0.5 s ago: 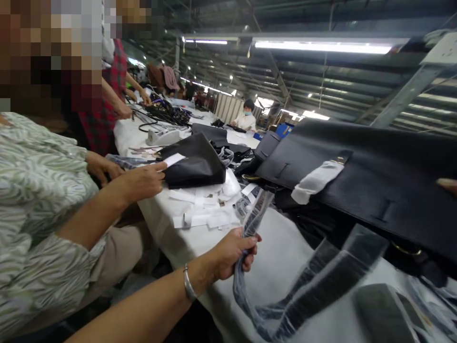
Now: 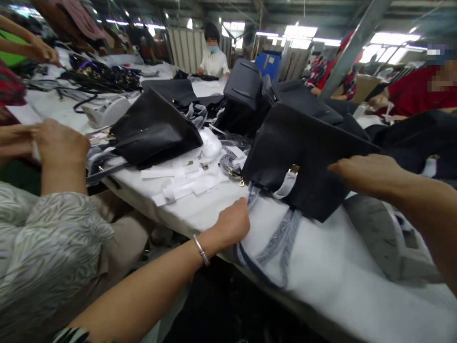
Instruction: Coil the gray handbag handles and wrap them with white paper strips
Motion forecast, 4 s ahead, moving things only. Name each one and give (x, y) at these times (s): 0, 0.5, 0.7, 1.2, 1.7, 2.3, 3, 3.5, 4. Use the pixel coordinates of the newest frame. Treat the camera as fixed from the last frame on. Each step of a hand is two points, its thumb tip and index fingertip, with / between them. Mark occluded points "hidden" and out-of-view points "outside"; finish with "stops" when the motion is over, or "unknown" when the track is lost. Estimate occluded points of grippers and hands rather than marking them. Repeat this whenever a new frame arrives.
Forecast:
black handbag with wrapped gray handles: (303, 160) (320, 157) stops
coiled gray strap with gold clasp: (230, 164) (230, 164) (230, 164) (230, 164) (230, 164) (230, 164) (230, 164) (230, 162) (237, 158)
left hand: (246, 214)/(248, 208) (236, 205)/(241, 194) (260, 221)/(269, 211) (275, 236)/(275, 226) (252, 240)/(253, 238) (275, 248)/(283, 231) (276, 263)/(279, 257) unknown
right hand: (334, 169)/(327, 174) (278, 186)/(266, 176) (286, 184)/(274, 174) (290, 187)/(285, 180) (268, 241)/(264, 240) (274, 260)/(273, 240) (302, 255)/(298, 242) (244, 156)/(233, 157) (236, 167)/(241, 163)

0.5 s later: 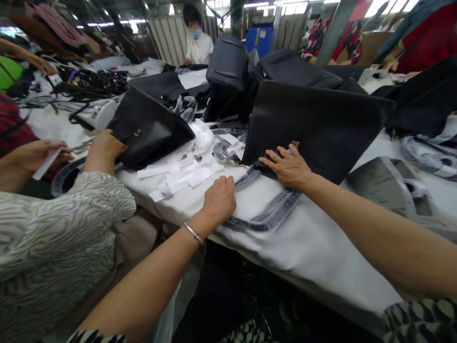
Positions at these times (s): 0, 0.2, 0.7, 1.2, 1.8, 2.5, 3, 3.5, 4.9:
coiled gray strap with gold clasp: (224, 150) (224, 150) (224, 150) (224, 150) (224, 150) (224, 150) (221, 151) (226, 145) (284, 224)
left hand: (229, 193)/(235, 181) (253, 206)/(262, 195) (269, 218)/(270, 209) (247, 225)/(248, 223) (269, 230)/(276, 213) (272, 244)/(275, 239) unknown
right hand: (272, 169)/(259, 160) (280, 166)/(267, 157) (283, 168)/(278, 162) (260, 223)/(258, 223) (271, 241)/(269, 223) (298, 234)/(293, 222) (234, 143)/(224, 146) (226, 156)/(232, 150) (329, 235)/(312, 213)

